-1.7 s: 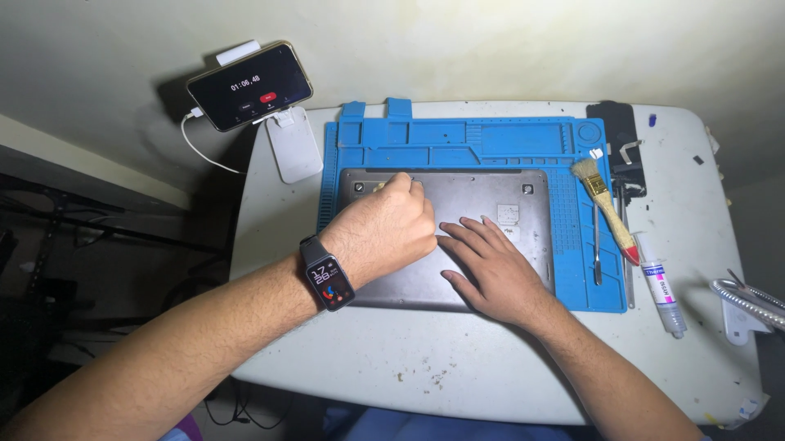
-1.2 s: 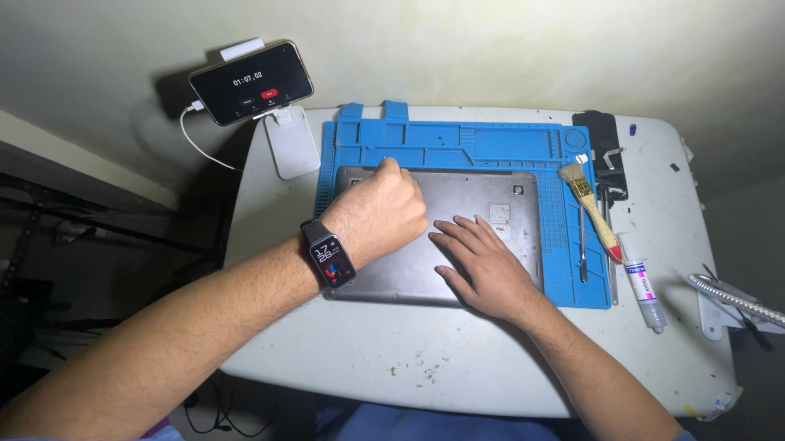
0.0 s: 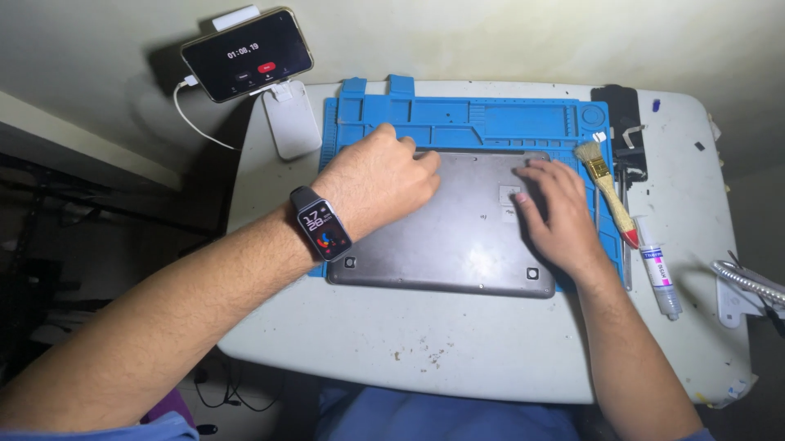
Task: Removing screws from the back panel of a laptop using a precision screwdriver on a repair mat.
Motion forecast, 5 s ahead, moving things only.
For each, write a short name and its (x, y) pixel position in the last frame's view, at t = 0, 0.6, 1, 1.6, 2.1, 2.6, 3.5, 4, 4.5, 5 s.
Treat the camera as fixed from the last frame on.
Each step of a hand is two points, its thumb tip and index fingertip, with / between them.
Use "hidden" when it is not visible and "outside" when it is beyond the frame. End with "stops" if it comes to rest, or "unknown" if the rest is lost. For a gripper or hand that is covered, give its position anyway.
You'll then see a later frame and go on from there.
left hand: (399, 174)/(403, 180) (390, 176)/(386, 181) (391, 180)/(397, 178) (392, 178)/(388, 181) (395, 179)/(392, 185) (398, 181)/(394, 187) (399, 174)/(391, 182) (400, 175)/(398, 181) (398, 174)/(402, 179) (400, 173)/(395, 182)
right hand: (518, 197)/(518, 173) (551, 180)/(559, 162) (544, 192)/(561, 162) (545, 190)/(559, 164) (546, 189)/(558, 165) (547, 188)/(557, 165) (547, 184)/(556, 165) (545, 184)/(555, 167) stops

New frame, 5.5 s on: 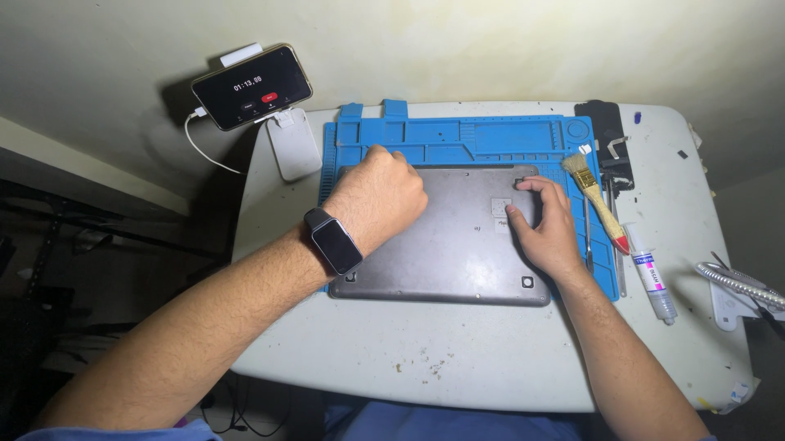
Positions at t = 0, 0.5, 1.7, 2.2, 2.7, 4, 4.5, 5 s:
precision screwdriver: hidden hidden (443, 215) (440, 216) (442, 219) (448, 231) (437, 214) (442, 218)
left hand: (385, 189)/(383, 197) (389, 194)/(382, 201) (414, 220)/(410, 218) (410, 221)/(407, 217) (415, 224)/(412, 218) (428, 231)/(426, 228) (411, 219)/(408, 212) (414, 213)/(420, 214)
right hand: (513, 209)/(521, 188) (499, 215)/(493, 197) (491, 208)/(490, 200) (489, 212)/(487, 204) (486, 213)/(483, 210) (467, 228)/(464, 220) (499, 207)/(496, 197) (507, 207)/(502, 204)

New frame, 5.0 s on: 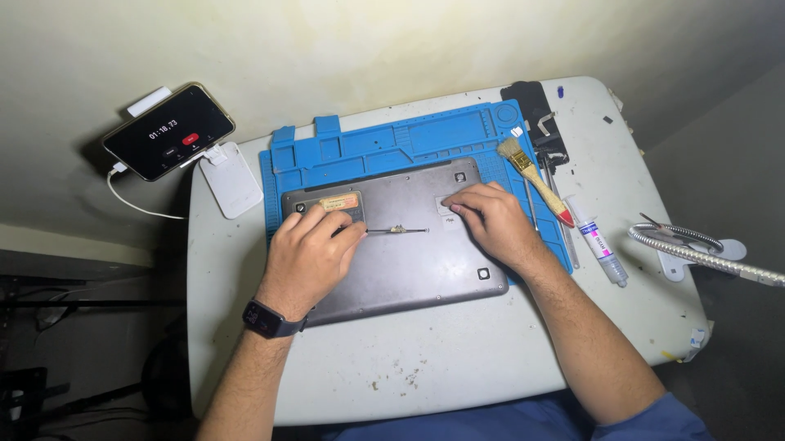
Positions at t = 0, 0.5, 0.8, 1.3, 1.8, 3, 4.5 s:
left hand: (356, 231)/(363, 231) (412, 204)/(413, 214) (427, 201)/(425, 214) (429, 205)/(425, 214) (432, 203)/(425, 215) (427, 200)/(419, 209) (422, 197)/(419, 205)
right hand: (450, 206)/(445, 203) (465, 190)/(460, 188) (470, 187)/(466, 181) (475, 188)/(471, 176) (474, 187)/(471, 176) (479, 184)/(480, 170) (478, 184)/(479, 173)

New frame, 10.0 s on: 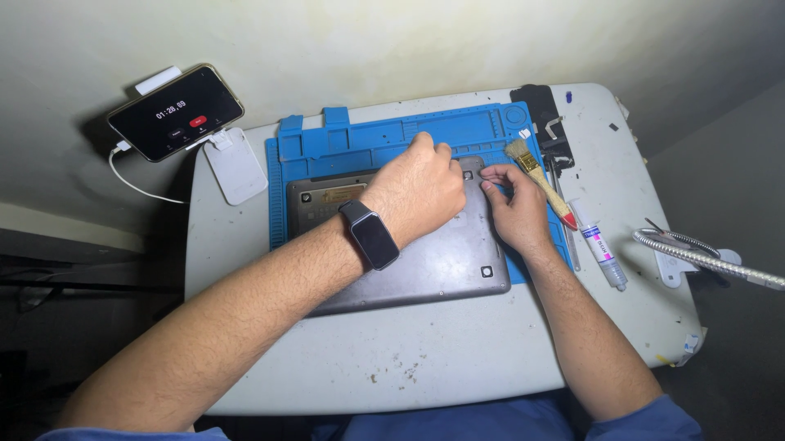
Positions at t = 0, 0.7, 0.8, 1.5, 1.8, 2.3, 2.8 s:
precision screwdriver: hidden (428, 223) (415, 207) (405, 205) (405, 206) (405, 214) (408, 213)
left hand: (432, 188)/(431, 189) (416, 185)/(413, 193) (397, 183)/(398, 189) (375, 211)/(371, 212) (375, 213)/(369, 213) (383, 217)/(378, 218) (382, 217)/(377, 218)
right hand: (485, 182)/(484, 172) (487, 181)/(485, 172) (488, 181)/(488, 169) (457, 194)/(449, 185) (458, 190)/(459, 180) (426, 213)/(423, 207) (441, 203)/(437, 190)

